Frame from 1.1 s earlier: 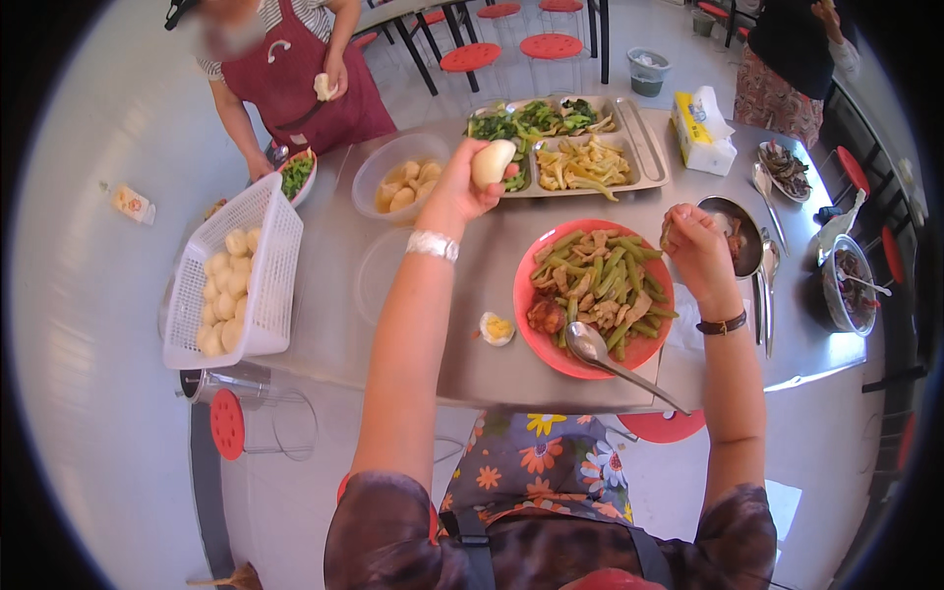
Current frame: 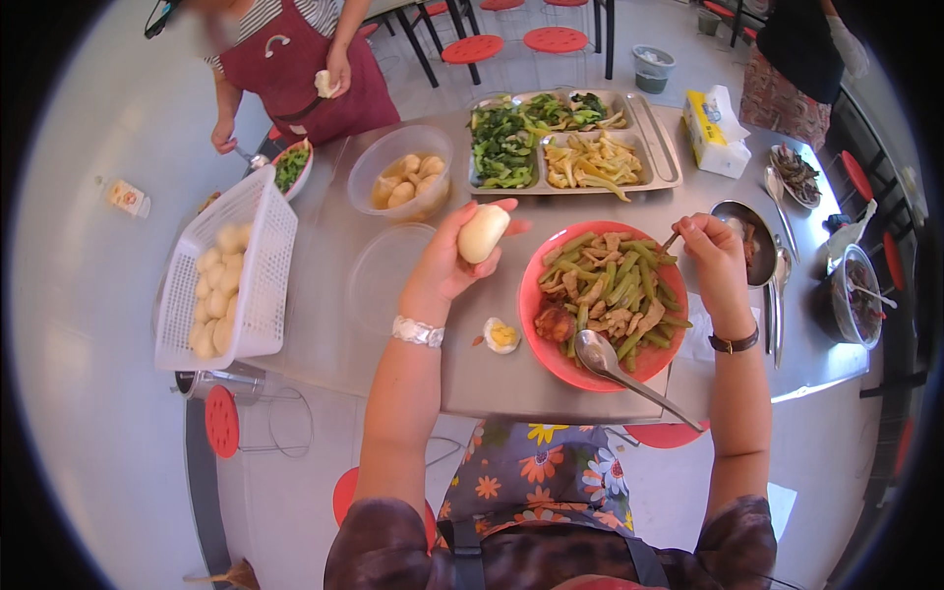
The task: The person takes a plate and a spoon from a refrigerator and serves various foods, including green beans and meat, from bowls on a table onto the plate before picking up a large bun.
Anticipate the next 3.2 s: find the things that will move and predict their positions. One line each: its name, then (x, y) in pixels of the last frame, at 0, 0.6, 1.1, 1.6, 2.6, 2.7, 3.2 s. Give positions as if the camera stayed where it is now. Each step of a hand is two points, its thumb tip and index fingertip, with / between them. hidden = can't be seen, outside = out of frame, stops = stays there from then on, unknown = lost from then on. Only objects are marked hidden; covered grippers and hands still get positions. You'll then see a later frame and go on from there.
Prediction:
white steamed bun: (482, 233) (519, 199) (484, 226) (495, 301) (578, 385) (573, 384) (395, 401)
red bowl of green beans and meat: (603, 305) (603, 305) (603, 305) (603, 305) (612, 305) (610, 300) (435, 302)
large metal serving spoon: (617, 370) (617, 370) (617, 370) (617, 370) (631, 381) (627, 379) (466, 374)
single green bean: (671, 240) (685, 245) (673, 250) (680, 249) (712, 269) (712, 268) outside
left hand: (470, 203)/(508, 202) (509, 170)/(532, 188) (468, 192)/(505, 200) (503, 288)/(540, 264) (573, 346)/(587, 339) (569, 346)/(584, 341) (390, 364)/(406, 359)
right hand: (686, 223)/(678, 232) (704, 223)/(695, 226) (690, 228)/(684, 237) (697, 227)/(692, 238) (726, 264)/(719, 257) (726, 259)/(719, 254) (640, 582)/(614, 578)

